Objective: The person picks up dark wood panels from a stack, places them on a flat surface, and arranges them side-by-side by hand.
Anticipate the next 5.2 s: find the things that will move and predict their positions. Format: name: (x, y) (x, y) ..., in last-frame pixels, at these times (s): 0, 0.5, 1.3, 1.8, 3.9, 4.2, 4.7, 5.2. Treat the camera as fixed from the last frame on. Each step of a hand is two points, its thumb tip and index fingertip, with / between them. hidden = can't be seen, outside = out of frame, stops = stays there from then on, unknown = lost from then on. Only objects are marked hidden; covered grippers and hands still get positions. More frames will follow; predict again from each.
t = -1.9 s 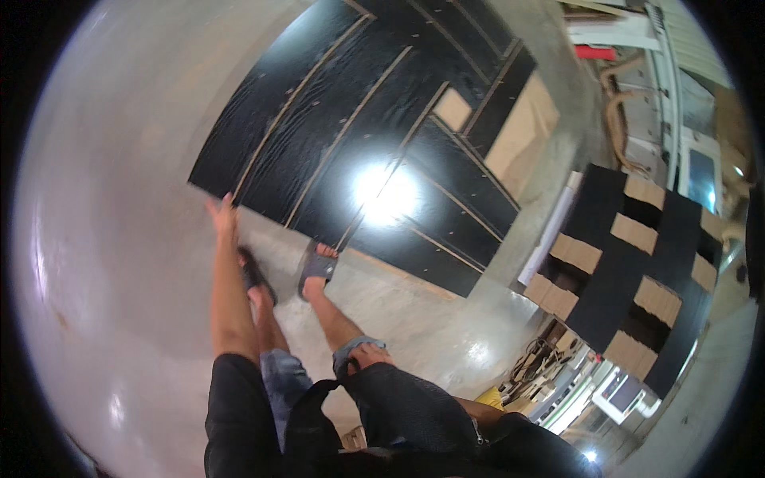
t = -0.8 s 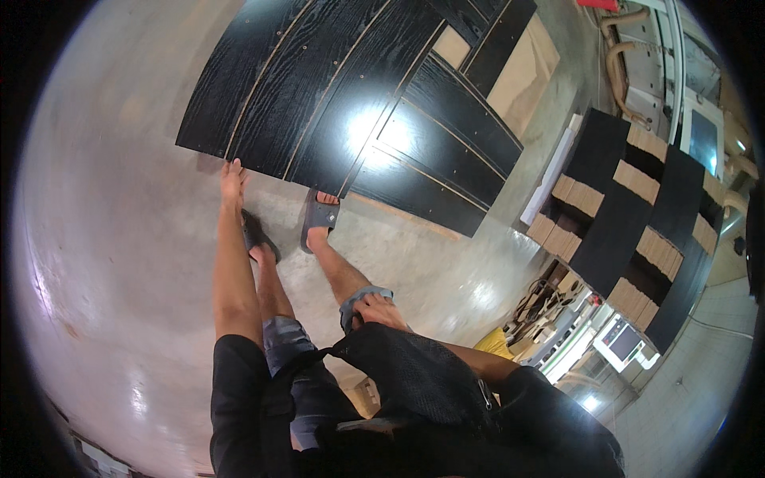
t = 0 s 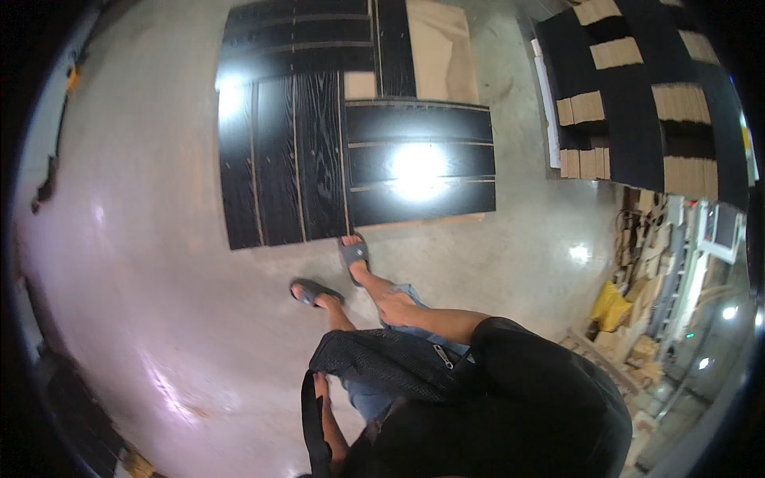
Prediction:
left hand: (321, 367)/(322, 364) (315, 394)/(301, 380) (659, 468)/(656, 463) (717, 377)/(712, 368) unknown
right hand: (380, 309)/(378, 300) (483, 317)/(481, 312) (638, 340)/(623, 340) (678, 271)/(662, 259) unknown

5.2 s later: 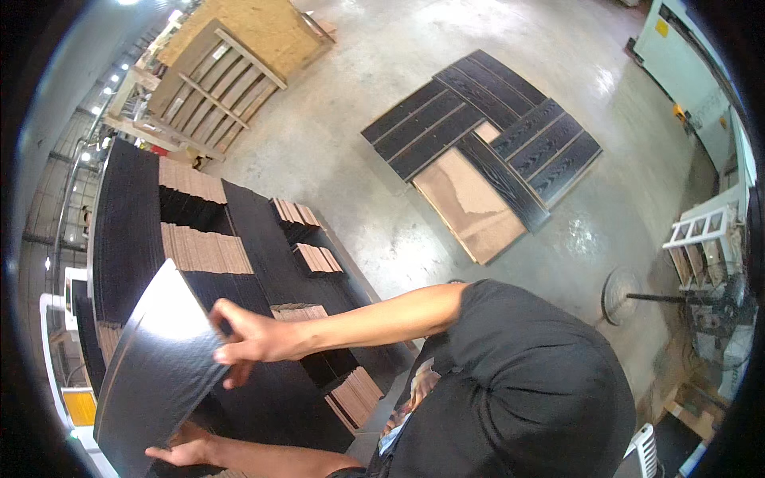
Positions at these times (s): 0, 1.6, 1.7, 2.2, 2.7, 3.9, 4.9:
dark wood-grain panel: (155, 376) (513, 256) (510, 256) (486, 218) (479, 204) (476, 205) (483, 208)
dark wood-grain panel: (159, 381) (445, 251) (448, 248) (450, 237) (452, 227) stops
left hand: (150, 450)/(144, 420) (438, 259)/(435, 261) (443, 255)/(440, 256) (446, 247)/(443, 250) (446, 231)/(443, 237) (443, 224)/(440, 231) (448, 234)/(448, 236)
right hand: (217, 360)/(213, 334) (573, 289)/(569, 297) (567, 296)/(565, 303) (530, 263)/(532, 266) (519, 248)/(527, 246) (514, 242)/(517, 248) (518, 250)/(517, 250)

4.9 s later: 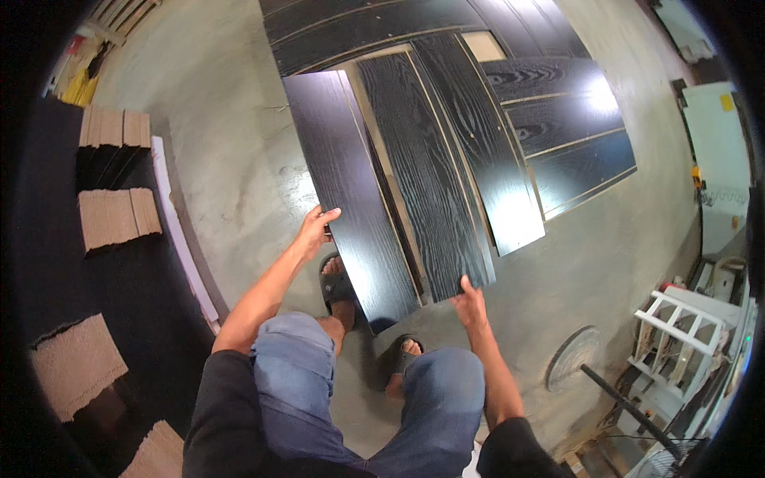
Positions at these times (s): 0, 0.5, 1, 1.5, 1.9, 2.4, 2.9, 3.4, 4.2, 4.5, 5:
dark wood-grain panel: (428, 173) (589, 344) hidden hidden hidden hidden hidden hidden hidden hidden hidden
dark wood-grain panel: (353, 197) (196, 335) hidden hidden hidden hidden hidden hidden hidden hidden hidden
left hand: (338, 210)/(340, 209) (189, 379)/(205, 355) unknown
right hand: (469, 279)/(464, 272) outside/(623, 442) unknown

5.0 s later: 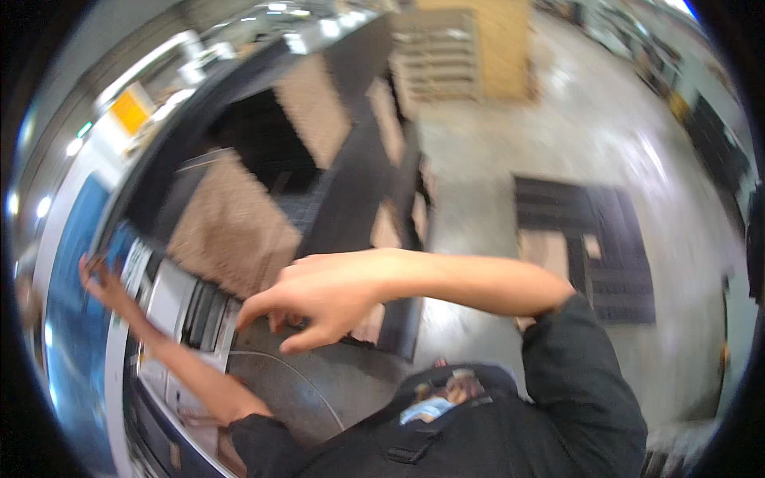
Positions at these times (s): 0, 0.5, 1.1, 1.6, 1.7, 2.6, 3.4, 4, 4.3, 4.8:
left hand: (105, 258)/(92, 252) (180, 254)/(154, 234) (540, 329)/(543, 323) (559, 328)/(553, 327) (601, 313)/(598, 311) (656, 344)/(651, 347) (683, 304)/(682, 308) (688, 267)/(685, 269) (678, 249)/(674, 251) (637, 262)/(632, 263)
right hand: (295, 346)/(253, 319) (506, 314)/(504, 298) (599, 377)/(604, 364) (665, 355)/(666, 346) (679, 348)/(680, 341) (730, 323)/(730, 319) (722, 235)/(718, 230) (704, 209)/(699, 209) (687, 196)/(683, 198) (617, 189)/(613, 184)

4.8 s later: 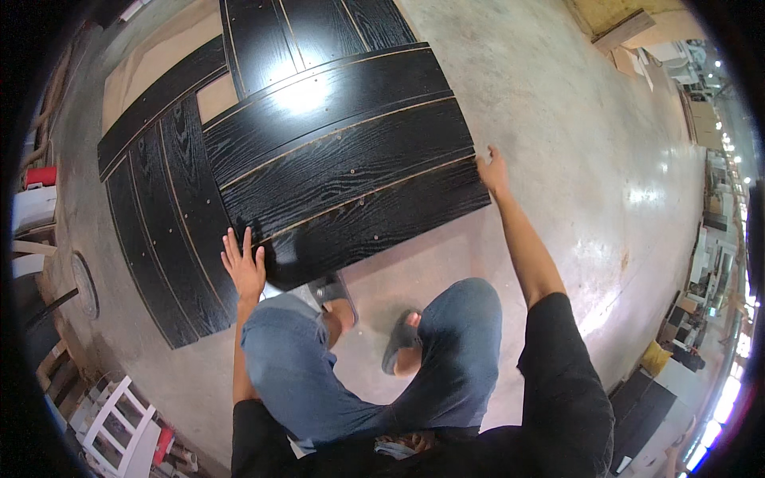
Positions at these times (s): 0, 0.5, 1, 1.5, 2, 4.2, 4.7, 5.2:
dark wood-grain panel: (377, 223) (374, 224) (381, 222) (367, 221) (365, 219) stops
dark wood-grain panel: (320, 110) (318, 110) (330, 106) (311, 113) (304, 111) (314, 102) stops
left hand: (258, 249)/(246, 231) (250, 236)/(238, 220) (266, 247)/(249, 228) (291, 287)/(285, 257) (293, 285)/(283, 255) (287, 273)/(289, 270) stops
right hand: (477, 156)/(488, 145) (460, 138)/(467, 137) (479, 141)/(476, 143) (480, 171)/(479, 168) (477, 168)/(478, 166) unknown

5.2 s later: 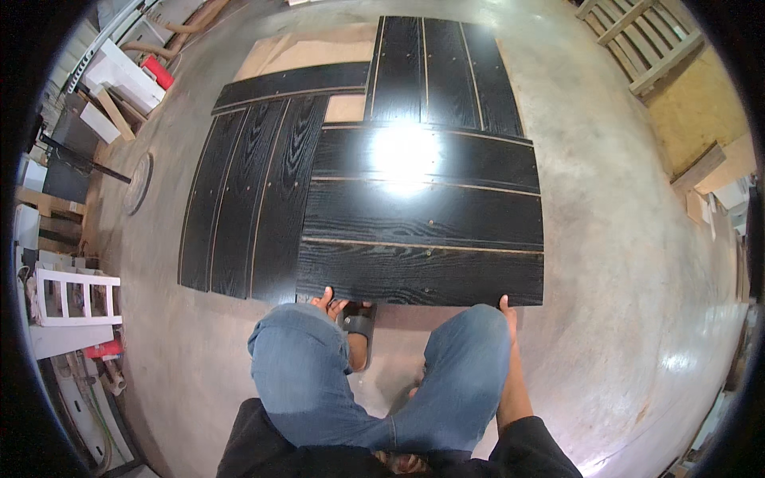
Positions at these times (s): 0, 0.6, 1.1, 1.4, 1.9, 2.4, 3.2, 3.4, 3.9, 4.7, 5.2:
dark wood-grain panel: (424, 154) (402, 166) (404, 168) (404, 167) (403, 169) (400, 167) (406, 148) (419, 162) stops
dark wood-grain panel: (287, 195) (287, 195) (287, 195) (287, 195) (287, 195) (287, 195) (287, 195) (287, 195) (292, 193) (284, 222) (367, 223)
left hand: (327, 286)/(331, 285) (331, 284)/(335, 288) (331, 287)/(336, 290) (332, 285)/(337, 287) (330, 284)/(337, 286) (330, 284)/(336, 288) (315, 291)/(324, 293) (290, 298)/(301, 300) (273, 291)/(285, 293) (250, 331)/(255, 321) (263, 325)/(262, 310)
right hand: (502, 296)/(494, 316) (510, 293)/(492, 311) (509, 296)/(495, 309) (510, 296)/(496, 305) (511, 294)/(495, 310) (510, 294)/(494, 312) (506, 296)/(491, 307) (504, 298)/(490, 309) (518, 313)/(503, 321) (299, 211)/(297, 210) (435, 202)/(417, 208)

